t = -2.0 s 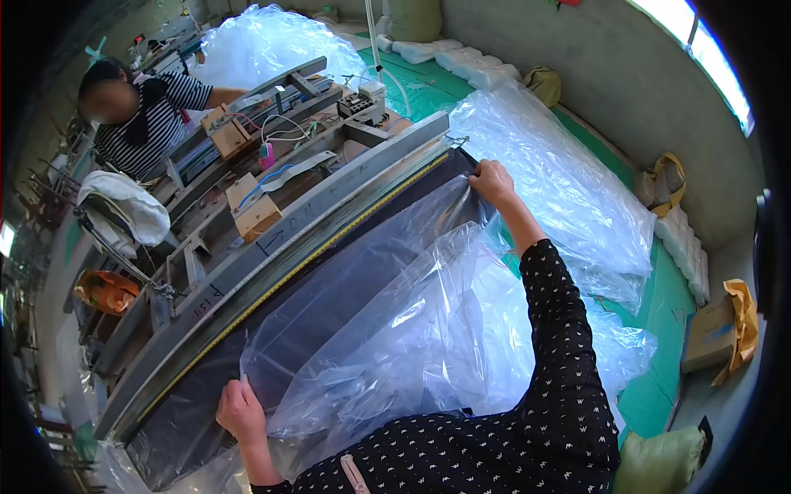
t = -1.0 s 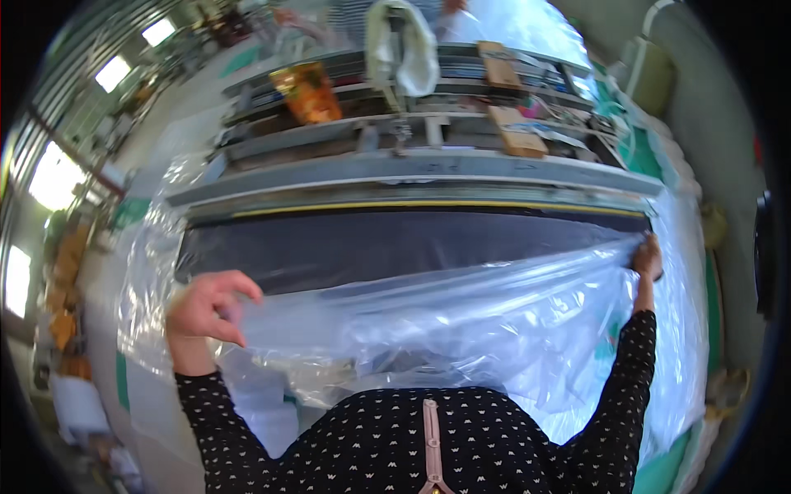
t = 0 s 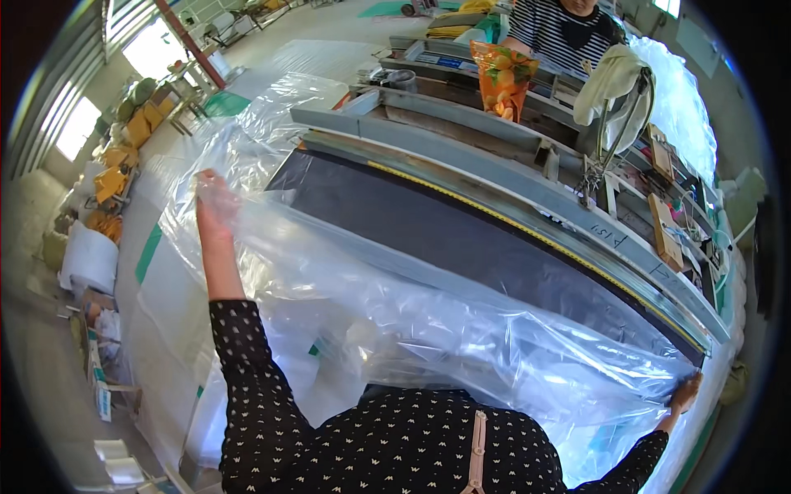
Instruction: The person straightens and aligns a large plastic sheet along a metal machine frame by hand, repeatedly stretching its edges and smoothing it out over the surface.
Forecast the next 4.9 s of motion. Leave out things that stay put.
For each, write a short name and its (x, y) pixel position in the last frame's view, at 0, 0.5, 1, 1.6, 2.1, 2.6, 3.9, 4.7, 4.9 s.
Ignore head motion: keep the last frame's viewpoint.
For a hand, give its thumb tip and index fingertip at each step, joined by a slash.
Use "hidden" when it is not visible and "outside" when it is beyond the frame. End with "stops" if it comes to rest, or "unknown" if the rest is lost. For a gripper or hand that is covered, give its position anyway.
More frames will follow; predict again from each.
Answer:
large clear plastic sheet: (414, 315) (450, 309) (462, 313) (473, 317) (479, 284) (471, 285) (517, 342) (471, 304) (485, 305)
left hand: (223, 185)/(222, 187) (330, 188)/(330, 177) (363, 193)/(357, 187) (369, 202)/(368, 192) (265, 122)/(267, 122) (321, 148)/(317, 147) (540, 244)/(534, 254) (575, 88)/(569, 51) (592, 71)/(592, 67)
right hand: (689, 381)/(695, 371) (687, 393)/(692, 386) (699, 398)/(703, 393) (707, 426)/(712, 422) (710, 362)/(712, 359) (698, 341)/(699, 340) (679, 444)/(683, 440) (553, 285)/(556, 288) (553, 284)/(556, 286)

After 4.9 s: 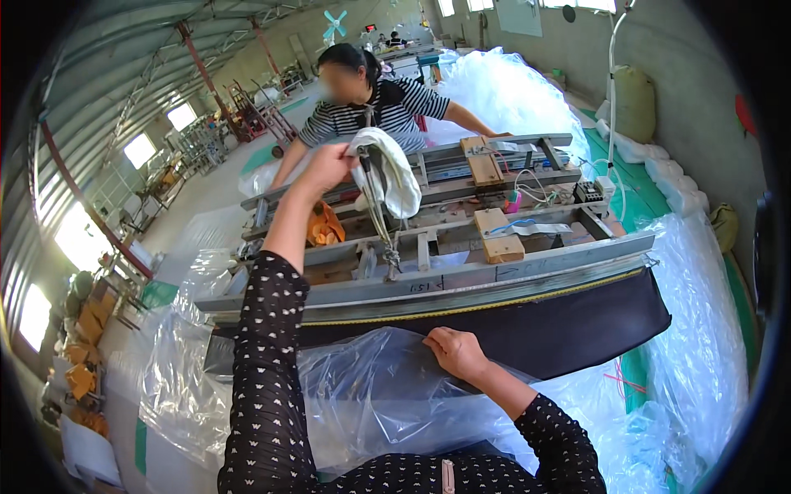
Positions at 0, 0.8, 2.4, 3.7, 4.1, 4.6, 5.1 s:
large clear plastic sheet: (377, 389) (337, 395) (370, 398) (332, 406) (355, 402) (405, 393) (384, 398)
white cloth towel: (387, 167) outside (291, 302) (358, 151) stops
left hand: (356, 161)/(359, 155) outside (267, 291)/(276, 273) (244, 329)/(242, 325) (265, 358)/(261, 349) (337, 358)/(332, 344) (294, 348)/(289, 361)
right hand: (428, 342)/(433, 341) (429, 335)/(433, 333) (432, 341)/(436, 341) (431, 334)/(434, 335) (501, 333)/(499, 332) (550, 322)/(551, 321) (529, 331)/(531, 330)

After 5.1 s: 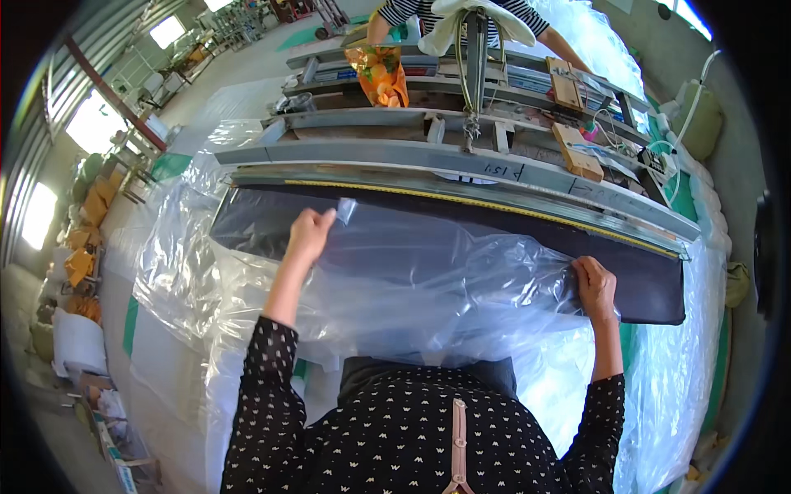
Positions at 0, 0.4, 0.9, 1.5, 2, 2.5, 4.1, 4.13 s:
large clear plastic sheet: (426, 284) (427, 289) (449, 290) (450, 300) (408, 266) (444, 269) (445, 284) (445, 283)
left hand: (336, 208)/(325, 223) (352, 213)/(337, 216) (378, 213)/(370, 213) (372, 218)/(370, 208) (161, 147)/(165, 146) (325, 173)/(323, 172) (348, 186)/(351, 193) (347, 184)/(351, 191)
right hand: (583, 264)/(585, 264) (584, 264)/(586, 266) (607, 276)/(610, 280) (629, 301)/(632, 308) (632, 275)/(633, 275) (630, 229)/(631, 225) (653, 305)/(649, 318) (653, 301)/(649, 314)

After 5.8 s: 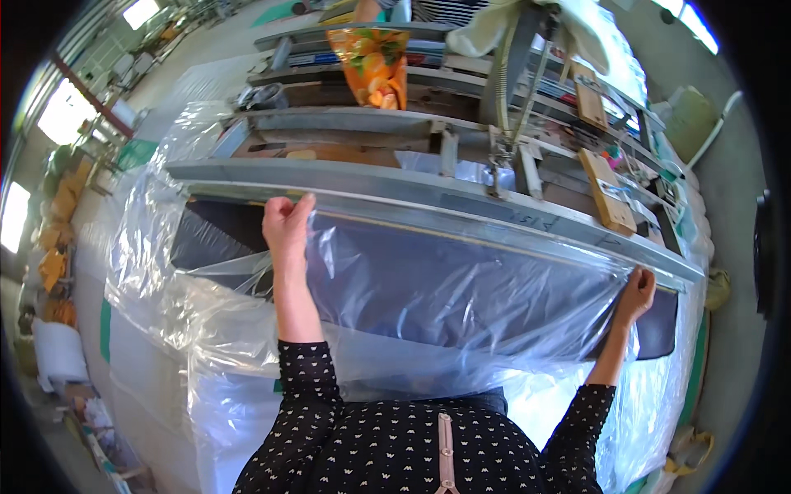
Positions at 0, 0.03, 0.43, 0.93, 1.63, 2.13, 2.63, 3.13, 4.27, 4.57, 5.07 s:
large clear plastic sheet: (445, 309) (446, 308) (435, 303) (441, 307) (476, 371) (447, 381) (355, 330) (391, 326) (451, 315) (357, 334) (360, 327)
white cloth towel: (525, 25) (525, 25) (525, 25) (525, 25) (525, 25) (525, 25) (525, 25) (525, 25) outside outside hidden
left hand: (302, 199)/(291, 210) (305, 197)/(294, 209) (285, 199)/(277, 203) (281, 201)/(276, 203) (483, 309)/(483, 320) (420, 300)/(425, 300) outside (610, 79)/(557, 3) outside unknown
right hand: (637, 266)/(638, 267) (638, 268)/(640, 269) (643, 271)/(649, 274) (650, 267)/(652, 268) (618, 407)/(617, 412) (484, 302)/(472, 308) (519, 270)/(511, 278) (526, 263)/(524, 272) (524, 263)/(516, 270) (523, 264)/(515, 270) (511, 264)/(502, 269)

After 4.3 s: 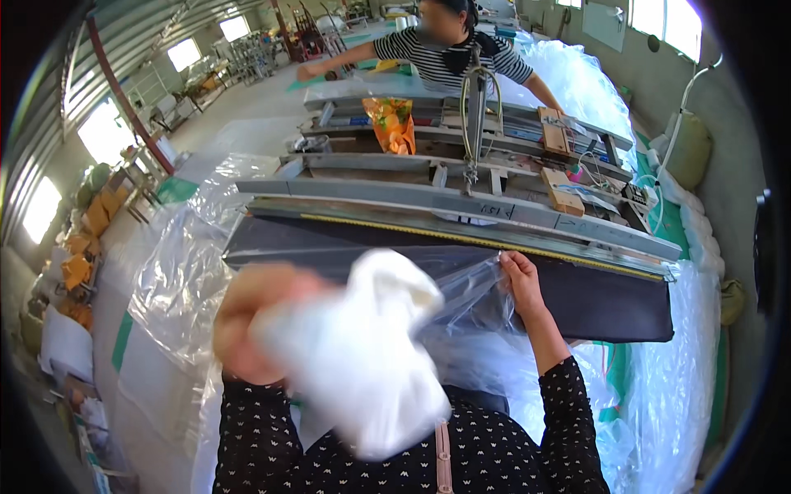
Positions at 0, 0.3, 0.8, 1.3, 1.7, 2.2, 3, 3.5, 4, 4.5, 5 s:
large clear plastic sheet: (451, 303) (375, 318) (379, 310) (392, 313) (384, 305) (370, 307) (345, 306) (345, 314) (351, 312) (384, 306) (398, 289)
white cloth towel: (365, 352) (566, 461) (468, 362) (502, 394) (537, 416) (503, 370) (350, 448) (642, 417) (421, 184) (367, 145) (417, 72)
left hand: (286, 358)/(315, 369) outside outside/(565, 483) (397, 385)/(408, 353) outside outside/(570, 455) (416, 328)/(457, 323) (483, 356)/(464, 332) (461, 286)/(421, 291) (358, 91)/(361, 100) (449, 18)/(436, 22)
right hand: (505, 257)/(500, 263) (505, 257)/(499, 263) (495, 258)/(489, 263) (512, 261)/(506, 265) (504, 264)/(498, 268) (505, 258)/(500, 262) (503, 262)/(498, 266) (514, 260)/(508, 265) (512, 260)/(506, 264) (497, 269)/(492, 274) (492, 270)/(487, 272)

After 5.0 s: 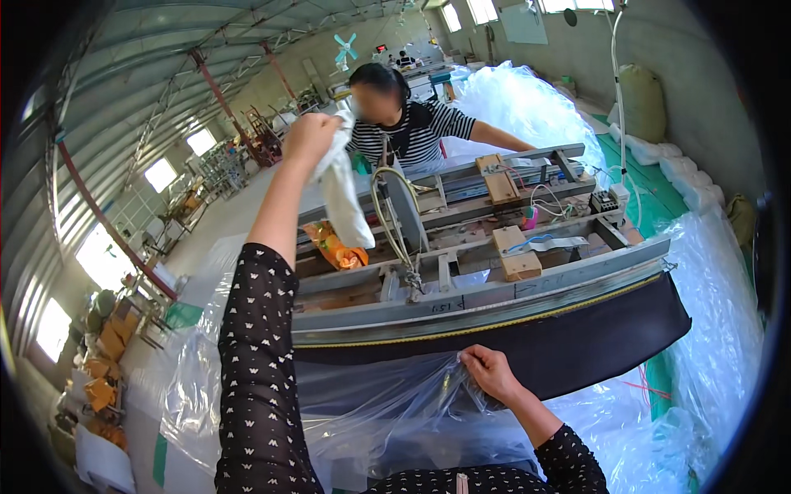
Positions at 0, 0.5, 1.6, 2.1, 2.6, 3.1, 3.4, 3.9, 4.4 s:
large clear plastic sheet: (377, 401) (382, 421) (439, 407) (475, 411) (428, 401) (404, 424) (491, 407) (501, 413) (459, 415)
white cloth towel: (341, 179) (391, 189) stops
left hand: (339, 121)/(331, 129) (373, 182)/(375, 174) (361, 364)/(361, 357) (506, 356)/(504, 359) (406, 458)/(406, 452) (201, 397)/(199, 392) (345, 376)/(340, 379) (335, 361)/(332, 363) (335, 370)/(331, 371)
right hand: (465, 357)/(462, 359) (460, 367)/(458, 369) (567, 311)/(566, 315) (565, 320)/(560, 327) (564, 310)/(558, 316) (571, 312)/(575, 316) (656, 312)/(660, 315) (647, 347)/(643, 352) (653, 342)/(650, 346)

